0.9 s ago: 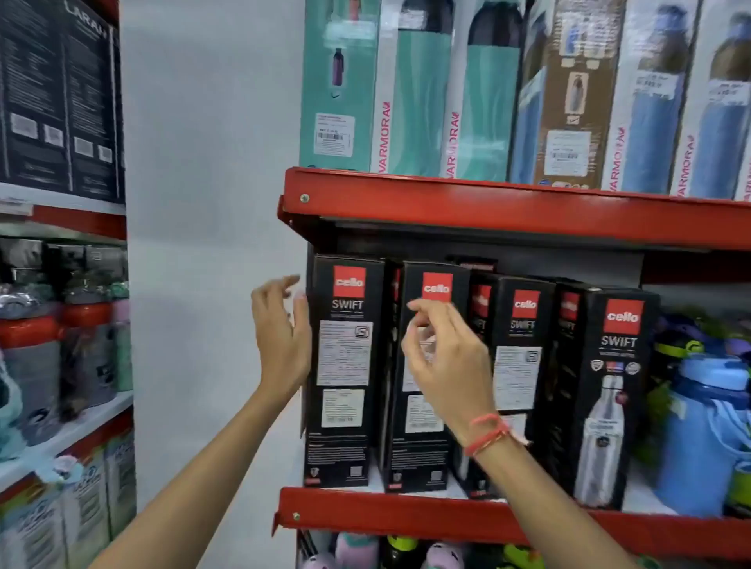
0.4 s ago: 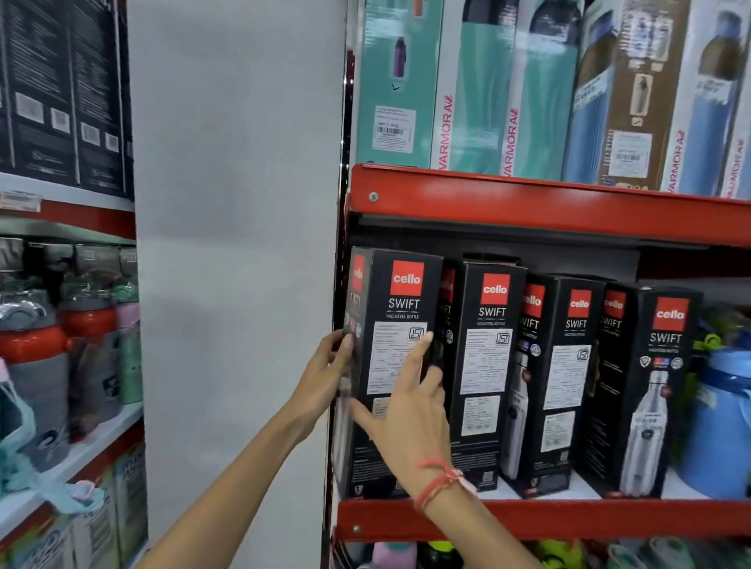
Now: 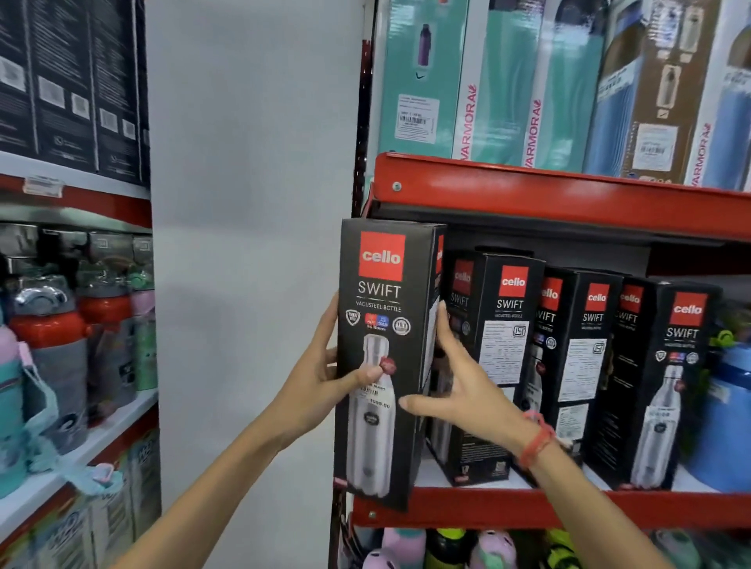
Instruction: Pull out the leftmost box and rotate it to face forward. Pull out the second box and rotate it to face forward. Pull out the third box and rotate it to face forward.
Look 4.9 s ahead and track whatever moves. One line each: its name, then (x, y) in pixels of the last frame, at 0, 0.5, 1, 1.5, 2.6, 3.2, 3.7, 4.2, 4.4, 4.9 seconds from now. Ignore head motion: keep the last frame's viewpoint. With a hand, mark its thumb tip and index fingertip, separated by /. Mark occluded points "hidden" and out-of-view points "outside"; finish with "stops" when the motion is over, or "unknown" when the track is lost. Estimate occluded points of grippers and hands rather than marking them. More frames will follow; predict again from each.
black Cello Swift bottle box: (386, 361) (406, 364) (413, 366) stops
black Cello Swift bottle box: (489, 368) (489, 368) (494, 369) (535, 354) (499, 368) stops
black Cello Swift bottle box: (570, 370) (570, 370) (570, 370) (570, 370) (570, 370) (573, 375) (620, 372) (592, 364) (571, 375) (581, 378)
left hand: (380, 367)/(348, 289) (415, 363)/(370, 298) (399, 366)/(365, 317) (477, 367)/(459, 326) (495, 376)/(461, 317) (545, 372)/(534, 322) (642, 403)/(594, 335) (614, 390)/(571, 323) (591, 398)/(555, 336) (556, 384)/(540, 346)
right hand: (393, 401)/(441, 295) (409, 372)/(433, 303) (468, 356)/(534, 320) (512, 404)/(602, 318) (507, 374)/(531, 310) (551, 378)/(623, 339) (663, 403)/(674, 317) (626, 370)/(630, 304) (604, 381)/(606, 322) (609, 349)/(641, 297)

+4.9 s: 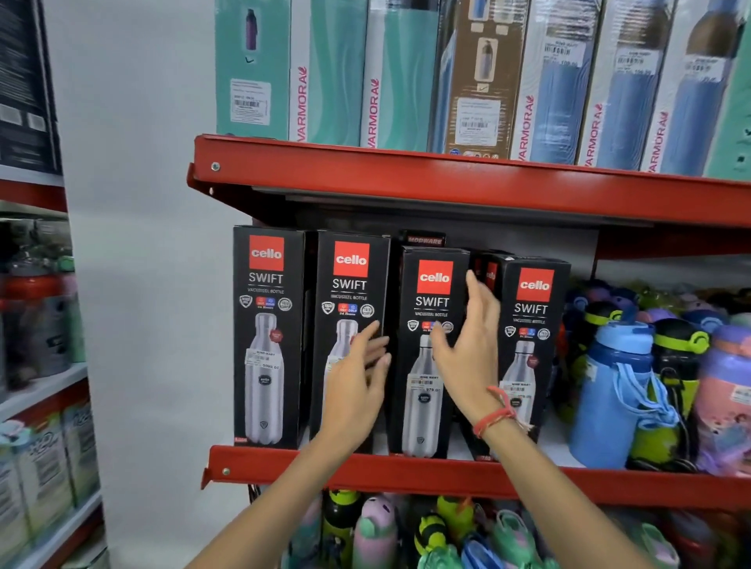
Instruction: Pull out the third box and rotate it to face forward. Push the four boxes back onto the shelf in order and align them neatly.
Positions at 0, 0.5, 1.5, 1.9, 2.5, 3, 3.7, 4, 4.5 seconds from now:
black Cello Swift bottle box: (524, 355) (524, 355) (524, 355) (524, 355) (524, 355) (524, 355) (521, 359) (517, 358) (499, 358)
left hand: (384, 355)/(377, 319) (227, 365)/(226, 336) (234, 394)/(249, 374) (324, 392)/(313, 367) (313, 395)/(315, 376) (424, 404)/(395, 378) (451, 401)/(452, 376) (509, 406)/(485, 382) (492, 417)/(476, 395)
right hand: (440, 322)/(470, 272) (260, 398)/(299, 352) (326, 395)/(346, 360) (342, 390)/(382, 348) (364, 404)/(383, 359) (440, 392)/(461, 358) (525, 388)/(526, 365) (536, 393)/(540, 373) (528, 406)/(528, 379)

